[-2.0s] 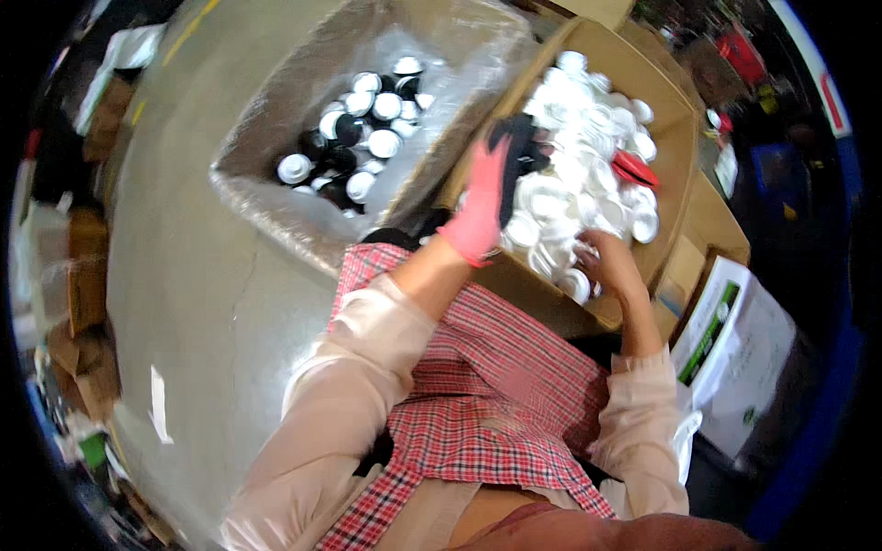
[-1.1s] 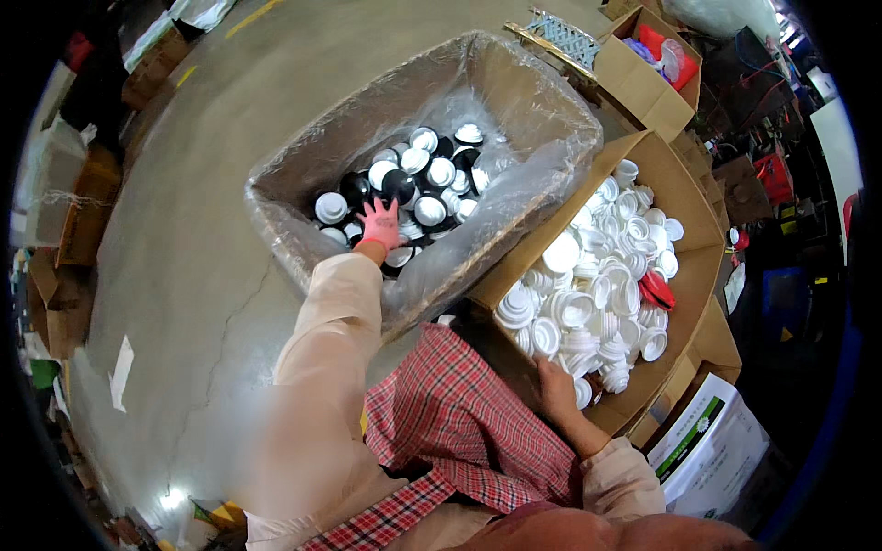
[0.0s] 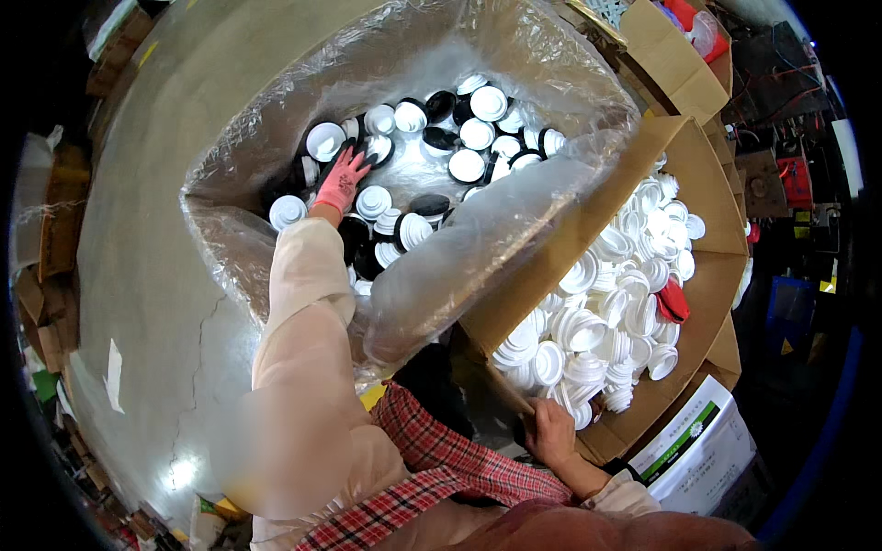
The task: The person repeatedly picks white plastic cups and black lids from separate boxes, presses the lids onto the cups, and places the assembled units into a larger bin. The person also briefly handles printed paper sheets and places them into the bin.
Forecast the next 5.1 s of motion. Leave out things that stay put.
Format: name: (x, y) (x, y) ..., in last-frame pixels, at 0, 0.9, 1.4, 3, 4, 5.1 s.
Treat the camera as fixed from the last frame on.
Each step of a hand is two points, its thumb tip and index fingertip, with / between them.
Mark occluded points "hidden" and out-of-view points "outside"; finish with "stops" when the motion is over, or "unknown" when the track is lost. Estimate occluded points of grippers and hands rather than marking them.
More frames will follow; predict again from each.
white cup with black lid: hidden hidden hidden (383, 138) (532, 464) outside
left hand: (358, 183)/(373, 164) (371, 280)/(369, 258) (644, 430)/(650, 400) (358, 136)/(364, 122) (543, 481)/(590, 452) outside
right hand: (532, 426)/(532, 403) (525, 405)/(530, 389) (553, 412)/(559, 386) (527, 415)/(542, 403) (592, 505)/(637, 454) outside

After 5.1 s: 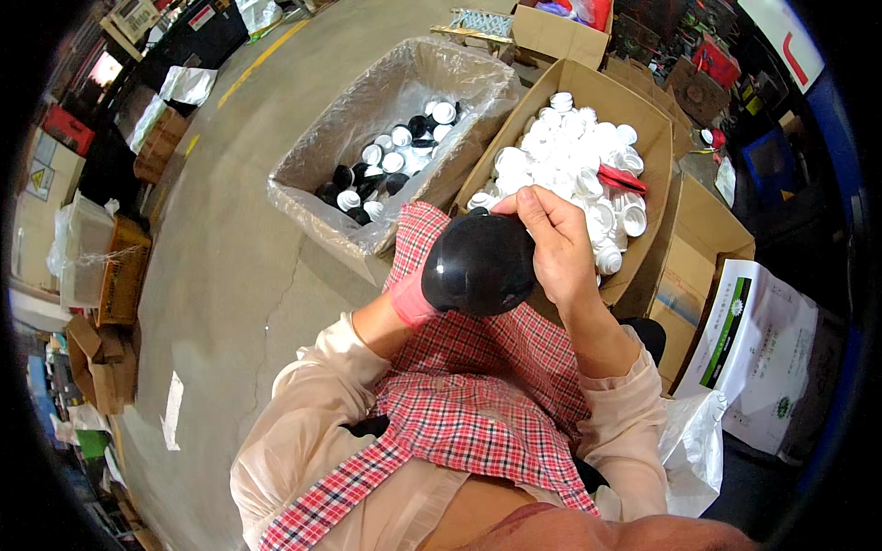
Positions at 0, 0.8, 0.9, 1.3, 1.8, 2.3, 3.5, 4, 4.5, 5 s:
white cup with black lid: (482, 263) (467, 262) (466, 262) (464, 266) (456, 240) (368, 147) hidden hidden hidden hidden
black round lid: hidden hidden hidden hidden hidden hidden hidden (653, 367) (640, 378) (630, 311)
left hand: (493, 259)/(513, 242) (480, 253)/(501, 226) (478, 256)/(497, 225) (481, 256)/(496, 231) (480, 247)/(490, 217) (376, 150)/(374, 136) (402, 230)/(403, 226) (339, 288)/(337, 276) (363, 177)/(360, 153) (583, 246)/(595, 234)
right hand: (521, 192)/(499, 215) (469, 231)/(476, 218) (467, 240)/(472, 219) (466, 235)/(471, 228) (481, 203)/(477, 174) (516, 214)/(519, 201) (501, 259)/(508, 244) (688, 318)/(688, 321) (632, 378)/(658, 372) (617, 320)/(628, 302)

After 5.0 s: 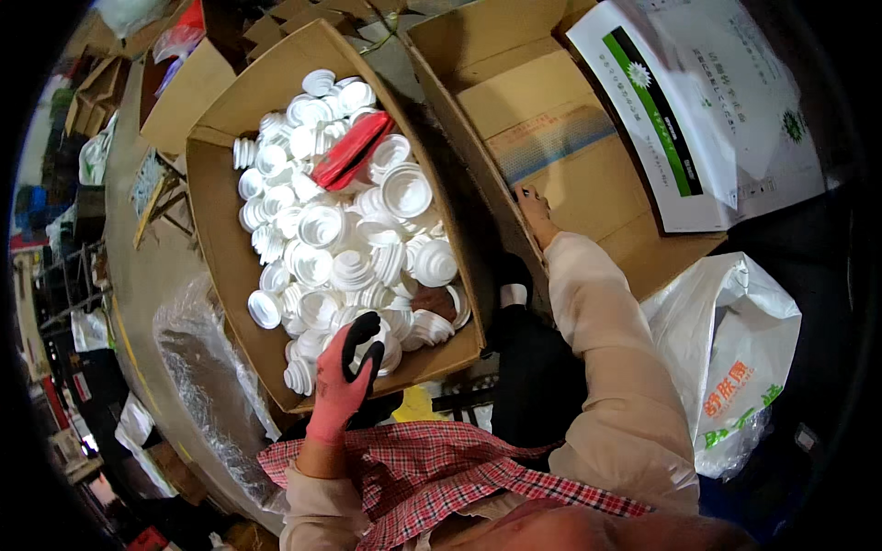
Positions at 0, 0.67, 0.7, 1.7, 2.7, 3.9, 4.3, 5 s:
black round lid: (526, 196) (327, 352) (306, 366) (374, 366) hidden (363, 343) stops
black round lid: (524, 194) (304, 374) (289, 386) (301, 423) (219, 417) (214, 420) (215, 439) (216, 433)
white ribbed plastic cup: hidden hidden hidden hidden hidden (264, 374) (261, 378) (249, 403)
left hand: (375, 353)/(368, 323) (290, 345)/(312, 309) (282, 348)/(310, 310) (304, 401)/(300, 350) (205, 377)/(216, 339) (198, 384)/(203, 346) (202, 397)/(202, 359) (264, 401)/(218, 359)
right hand: (526, 215)/(516, 187) (352, 369)/(297, 309) (334, 387)/(277, 325) (333, 409)/(327, 401) (387, 299)/(378, 286) (295, 413)/(245, 335) (297, 409)/(235, 349) (285, 431)/(216, 409)

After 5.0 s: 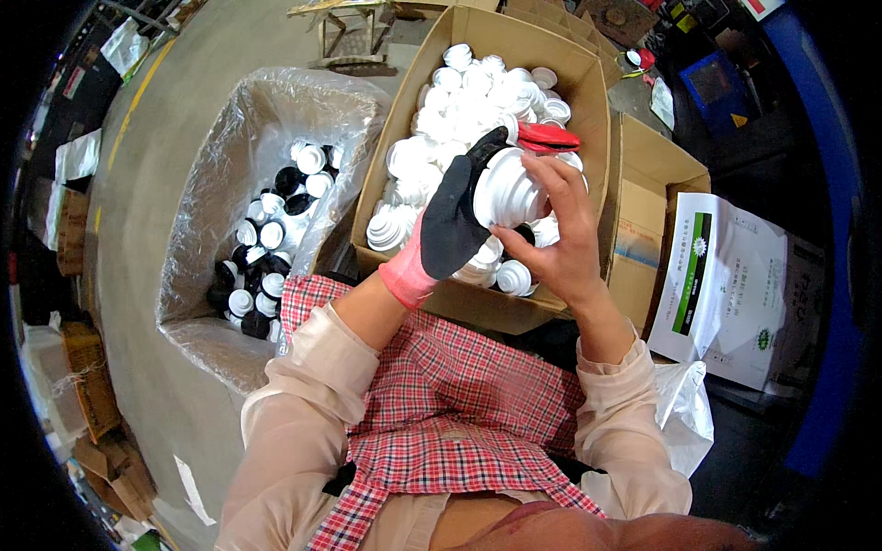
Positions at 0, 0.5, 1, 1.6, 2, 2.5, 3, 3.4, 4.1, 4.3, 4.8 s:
black round lid: (491, 172) (494, 172) (502, 180) (525, 196) (493, 171) (507, 170) (515, 167) (531, 198) (527, 197) (518, 202) (503, 175)
white ribbed plastic cup: (509, 189) (512, 190) (518, 200) (532, 212) (491, 168) (508, 169) (512, 183) (528, 218) (524, 214) (516, 219) (501, 189)
left hand: (504, 201)/(495, 142) (509, 208)/(504, 143) (529, 233)/(521, 148) (517, 227)/(514, 179) (449, 147)/(487, 141) (471, 158)/(499, 148) (518, 222)/(501, 155) (536, 256)/(505, 181) (528, 247)/(508, 184) (523, 248)/(501, 188) (515, 227)/(491, 160)
right hand: (507, 233)/(526, 162) (511, 233)/(528, 166) (518, 227)/(535, 159) (586, 158)/(546, 171) (511, 223)/(537, 138) (521, 207)/(543, 139) (562, 156)/(537, 155) (591, 154)/(550, 183) (575, 147)/(536, 180) (556, 147)/(530, 185) (539, 179)/(529, 153)

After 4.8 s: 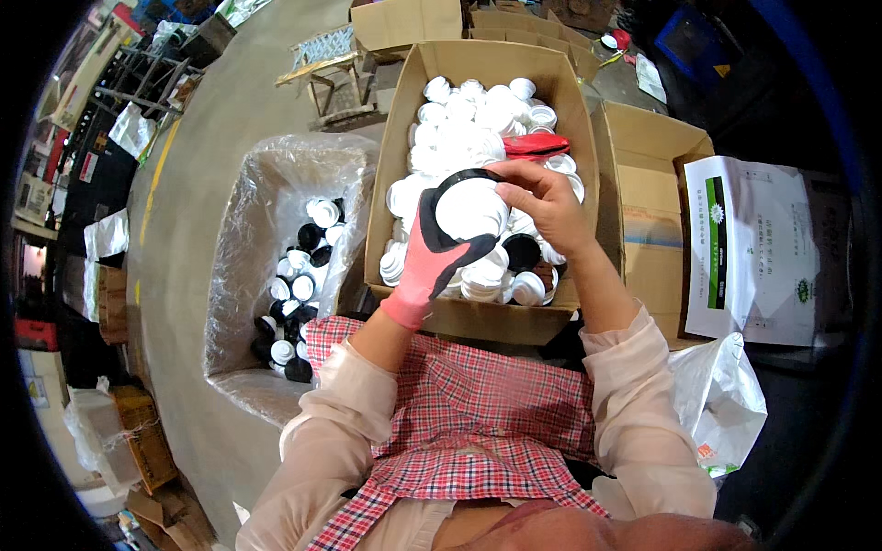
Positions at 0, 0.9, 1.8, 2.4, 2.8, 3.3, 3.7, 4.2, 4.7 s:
black round lid: (469, 196) (273, 245) hidden hidden hidden hidden hidden hidden hidden
white ribbed plastic cup: (470, 209) (274, 241) hidden hidden hidden hidden hidden hidden hidden
white cup with black lid: hidden hidden (302, 256) (279, 263) (299, 267) (287, 270) (287, 270) hidden hidden
white cup with black lid: hidden hidden (263, 328) (263, 328) (263, 328) (264, 329) (271, 318) (266, 283) (300, 290)
left hand: (489, 241)/(458, 185) (289, 252)/(263, 236) (311, 255)/(290, 252) (284, 275)/(261, 266) (311, 270)/(287, 262) (280, 332)/(254, 332) (295, 324)/(268, 315) (303, 290)/(263, 278) (330, 297)/(304, 287)
right hand: (501, 191)/(489, 169) (475, 267)/(470, 251) (471, 314)/(462, 295) stops

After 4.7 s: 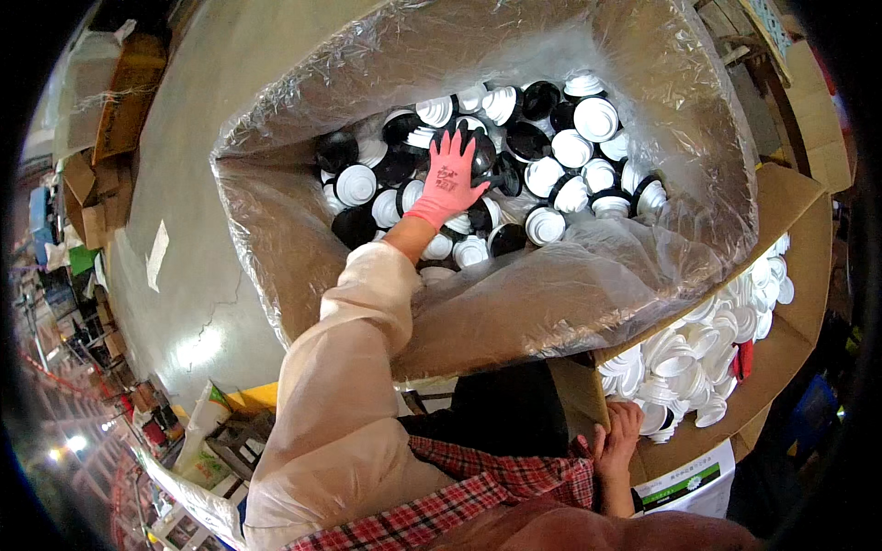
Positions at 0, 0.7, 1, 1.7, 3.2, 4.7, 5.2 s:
white cup with black lid: hidden hidden hidden (525, 61) (573, 79) hidden hidden
white cup with black lid: hidden hidden hidden hidden hidden (420, 209) (490, 214)
left hand: (485, 184)/(470, 140) (505, 161)/(512, 123) (506, 183)/(519, 147) (544, 57)/(520, 31) (603, 159)/(609, 145) (428, 242)/(423, 203) (489, 218)/(476, 180)

